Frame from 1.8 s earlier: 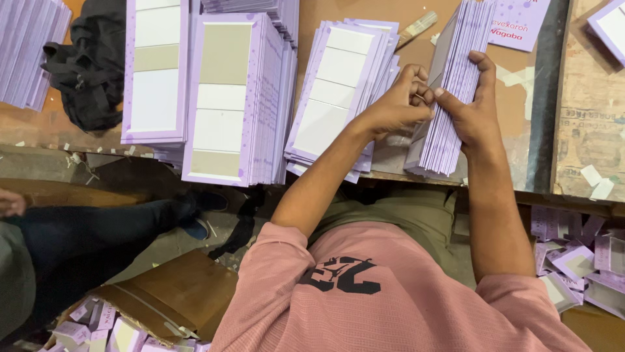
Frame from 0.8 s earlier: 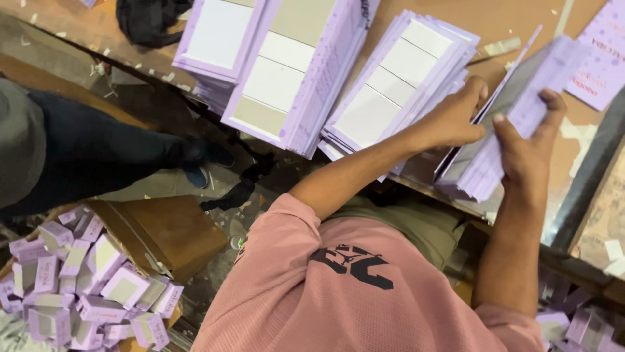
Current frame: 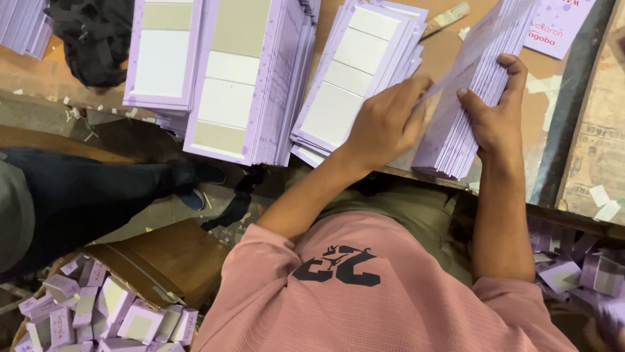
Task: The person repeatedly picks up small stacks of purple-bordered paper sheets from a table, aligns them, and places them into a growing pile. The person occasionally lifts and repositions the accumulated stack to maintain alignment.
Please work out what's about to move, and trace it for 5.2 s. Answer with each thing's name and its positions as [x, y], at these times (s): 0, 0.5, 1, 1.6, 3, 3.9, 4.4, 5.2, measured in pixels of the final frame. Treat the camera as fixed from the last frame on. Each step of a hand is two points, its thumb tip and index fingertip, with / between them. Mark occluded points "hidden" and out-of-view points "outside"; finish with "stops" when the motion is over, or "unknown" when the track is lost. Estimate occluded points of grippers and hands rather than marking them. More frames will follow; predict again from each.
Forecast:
bundle of purple card sheets: [473, 90] [474, 89] [471, 89] [477, 91] [488, 106] [485, 107] [488, 104] [483, 98]
purple-bordered card sheet: [459, 68] [366, 69] [360, 75] [354, 78] [364, 84] [364, 84] [364, 84] hidden
purple-bordered card sheet: hidden hidden hidden hidden hidden hidden [451, 102] [361, 76]
left hand: [421, 106]/[423, 87] [347, 53]/[349, 55] [323, 46]/[331, 30] [370, 126]/[383, 88] [467, 122]/[464, 93] [476, 114]/[465, 87] [462, 103]/[448, 80] [342, 85]/[329, 45]
right hand: [461, 96]/[499, 60] [461, 93]/[500, 55] [461, 93]/[497, 56] [464, 94]/[503, 59] [476, 100]/[517, 65] [473, 99]/[513, 66] [474, 100]/[514, 63] [470, 99]/[509, 65]

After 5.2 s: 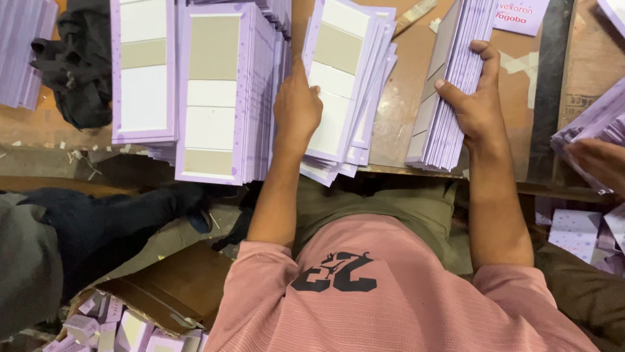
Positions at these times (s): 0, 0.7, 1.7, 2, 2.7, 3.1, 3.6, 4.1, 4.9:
bundle of purple card sheets: [453, 83] [449, 83] [437, 124] [447, 90] [440, 84] [443, 83] [446, 83] [450, 87] [457, 83]
purple-bordered card sheet: [434, 86] [413, 74] [409, 39] [360, 58] [337, 82] [323, 82] stops
left hand: [314, 90]/[295, 53] [409, 107]/[408, 74] [350, 110]/[358, 95] [303, 68]/[302, 65] [358, 113]/[349, 69] [430, 119]/[418, 70] [425, 103]/[424, 85] [437, 109]/[428, 85] [443, 98]/[425, 74]
right hand: [441, 87]/[474, 48] [432, 87]/[465, 48] [431, 83]/[452, 54] [432, 89]/[463, 48] [431, 88]/[463, 47] [442, 77]/[459, 47] [441, 80]/[461, 51] [450, 82]/[472, 53] [446, 81]/[475, 51]

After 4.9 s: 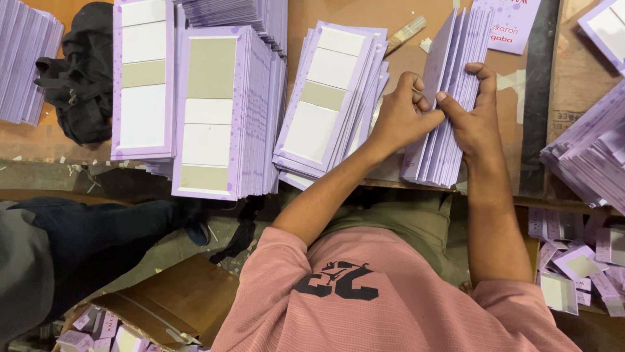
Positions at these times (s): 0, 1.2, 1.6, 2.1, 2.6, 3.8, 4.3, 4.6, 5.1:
purple-bordered card sheet: [432, 88] [428, 83] [421, 91] [388, 124] [293, 56] [293, 76] [322, 85] [291, 93] [291, 93]
purple-bordered card sheet: hidden hidden hidden [417, 135] [417, 135] [414, 132] [412, 130] [413, 131] [412, 120]
left hand: [438, 112]/[420, 89] [419, 121]/[412, 95] [409, 143]/[405, 118] [375, 174]/[365, 147] [292, 107]/[277, 83] [284, 115]/[296, 110] [316, 133]/[332, 125] [371, 139]/[376, 142] [404, 188]/[396, 165]
right hand: [441, 96]/[468, 67] [430, 99]/[458, 75] [430, 86]/[453, 71] [439, 83]/[464, 73] [439, 86]/[466, 73] [439, 86]/[466, 70] [436, 81]/[464, 70] [436, 83]/[465, 68] [433, 80]/[465, 73]

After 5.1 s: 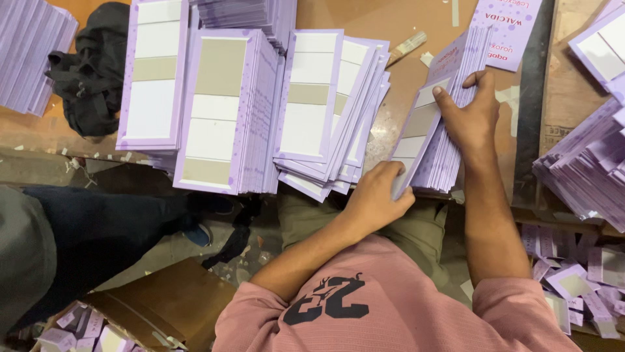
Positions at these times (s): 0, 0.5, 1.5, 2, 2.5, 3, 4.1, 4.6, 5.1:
purple-bordered card sheet: [418, 127] [346, 78] [331, 98] stops
purple-bordered card sheet: hidden hidden hidden hidden hidden hidden [435, 109] [412, 114] [410, 110]
left hand: [408, 190]/[401, 169] [347, 140]/[343, 124] [342, 46]/[308, 28] [425, 101]/[413, 67] [444, 116]/[430, 79] [442, 110]/[424, 90] [454, 97]/[437, 77] [423, 97]/[409, 69] [398, 144]/[390, 119]
right hand: [438, 91]/[469, 86] [442, 88]/[465, 86] [446, 92]/[468, 90] [453, 91]/[461, 82] stops

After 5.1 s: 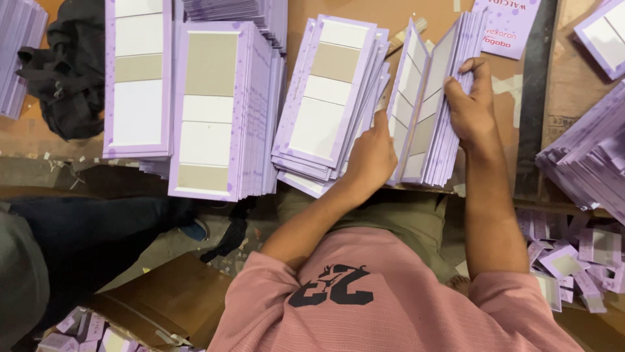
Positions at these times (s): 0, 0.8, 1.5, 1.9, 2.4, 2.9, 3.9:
bundle of purple card sheets: [449, 100] [443, 102] [454, 100] [449, 106] [439, 103] [436, 102] [442, 102]
purple-bordered card sheet: [403, 104] [324, 93] [315, 93] [315, 93] [315, 93] [315, 93] hidden
purple-bordered card sheet: [430, 106] [426, 102] [423, 94] [490, 54] [341, 85] [317, 79] [319, 87]
left hand: [391, 139]/[383, 113] [305, 118]/[282, 93] [419, 156]/[415, 129] [404, 157]/[406, 131] [303, 45]/[306, 26] [364, 126]/[371, 102] [431, 130]/[419, 105]

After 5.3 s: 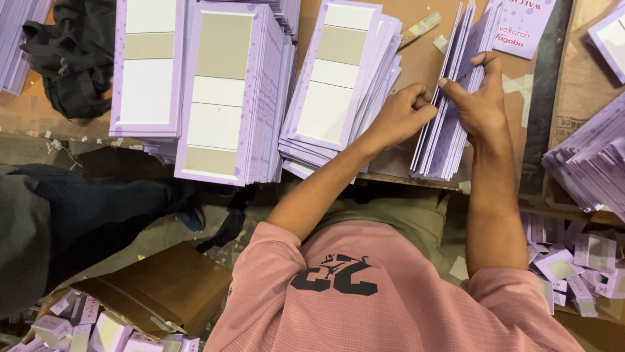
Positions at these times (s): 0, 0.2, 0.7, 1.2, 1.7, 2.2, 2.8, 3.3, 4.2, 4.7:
bundle of purple card sheets: [455, 95] [453, 95] [460, 94] [456, 95] [456, 96] [456, 93] [458, 93] [462, 97] [457, 98] [481, 34]
purple-bordered card sheet: [436, 90] [431, 91] [414, 89] [372, 45] [359, 81] [334, 62] [327, 69] stops
purple-bordered card sheet: hidden hidden [442, 94] [439, 97] [440, 97] [441, 96] [442, 93] [443, 92] [427, 90] [449, 105]
left hand: [433, 110]/[429, 103] [430, 115]/[424, 103] [406, 107]/[400, 87] [373, 33]/[366, 6] [344, 73]/[331, 75] [303, 136]/[311, 128] [363, 156]/[366, 165] [450, 129]/[434, 119] [435, 107]/[419, 92] [405, 118]/[414, 96]
right hand: [444, 82]/[474, 60] [440, 88]/[473, 60] [446, 89]/[470, 60] [446, 91]/[469, 63] [446, 85]/[470, 63] [461, 72]/[468, 62] stops

